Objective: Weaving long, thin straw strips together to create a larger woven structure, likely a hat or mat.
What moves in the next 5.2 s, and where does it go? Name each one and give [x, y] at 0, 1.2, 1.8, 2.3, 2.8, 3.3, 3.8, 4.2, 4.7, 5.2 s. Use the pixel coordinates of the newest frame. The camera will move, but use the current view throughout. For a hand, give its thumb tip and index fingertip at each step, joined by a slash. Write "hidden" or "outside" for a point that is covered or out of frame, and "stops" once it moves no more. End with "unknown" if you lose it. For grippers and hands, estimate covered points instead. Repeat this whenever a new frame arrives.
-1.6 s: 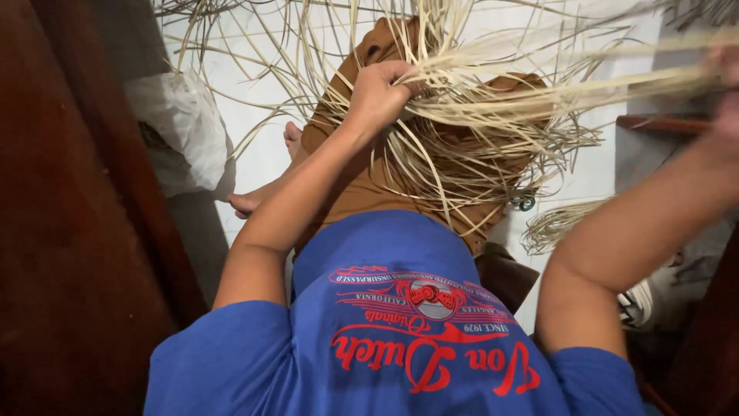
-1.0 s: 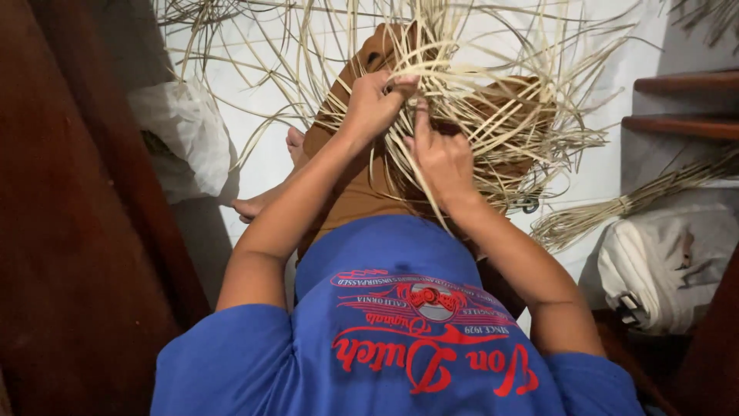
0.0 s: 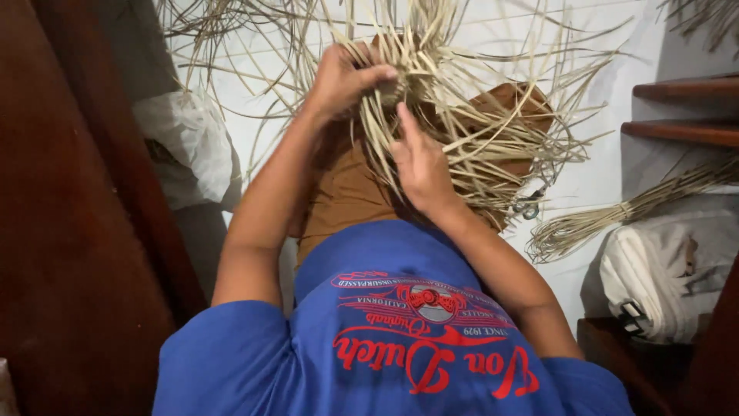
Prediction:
partly woven straw piece: [404, 81] [381, 86] [385, 86] [407, 108] [400, 108] [443, 96] stops
tied bundle of straw strips: [624, 211] [624, 211] [624, 211] [624, 211] [624, 211] [624, 211] [624, 211] [624, 211] [629, 238] [650, 233]
left hand: [394, 72]/[388, 73] [341, 68]/[341, 69] [356, 87]/[350, 92] [365, 99]/[358, 99] [360, 100]/[358, 107] [369, 123]/[354, 86] [411, 246]/[397, 237] [415, 232]/[396, 223] [416, 232]/[399, 223] [415, 236]/[392, 229]
right hand: [394, 144]/[405, 106] [382, 157]/[390, 119] [433, 169]/[425, 140] [447, 210]/[451, 177] [482, 262]/[481, 240] [546, 275]/[551, 271] [572, 241]/[574, 246] [599, 252]/[617, 266] [617, 228]/[620, 245] [639, 232]/[635, 228]

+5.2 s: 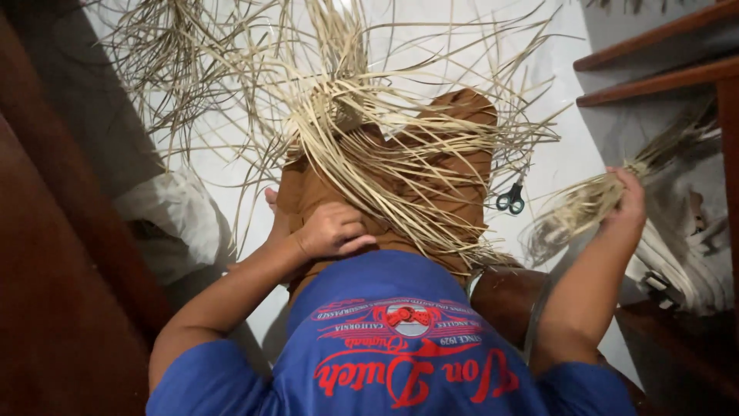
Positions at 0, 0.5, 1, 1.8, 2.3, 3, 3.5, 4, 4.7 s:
tied bundle of straw strips: [629, 173] [625, 170] [618, 170] [616, 160] [615, 158] [614, 157] [629, 182] [621, 178] [595, 173]
single straw strip: hidden hidden hidden hidden hidden hidden [538, 153] [418, 130] [204, 90]
left hand: [376, 235]/[353, 235] [448, 206]/[445, 201] [515, 194]/[520, 186] [531, 216]/[534, 210] [517, 210]/[521, 205] [518, 222]/[516, 213] [434, 138]/[428, 145] [201, 142]/[210, 108] [221, 119]/[201, 114]
right hand: [619, 176]/[615, 173] [621, 175]/[615, 166] [613, 166]/[605, 163] [611, 163]/[604, 154] [606, 163]/[599, 153] [602, 163]/[596, 153] [611, 179]/[617, 180] [586, 187]/[632, 186] [523, 184]/[536, 180]

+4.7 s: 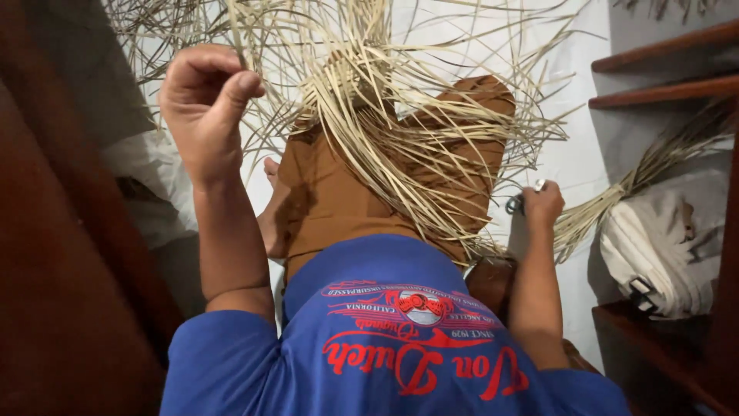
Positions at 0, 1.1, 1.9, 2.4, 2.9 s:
scissors with dark teal handles: [522, 201] [345, 219] [526, 227] [423, 230] [341, 233]
single straw strip: [240, 40] [399, 168] [579, 147] [475, 166] [391, 182]
left hand: [255, 77]/[232, 68] [399, 178]/[398, 174] [241, 61]/[244, 59] [359, 144]/[358, 142] [383, 185]/[382, 181]
right hand: [527, 190]/[540, 188] [409, 170]/[398, 195] [659, 166]/[614, 187] [443, 182]/[433, 190] [411, 165]/[403, 201]

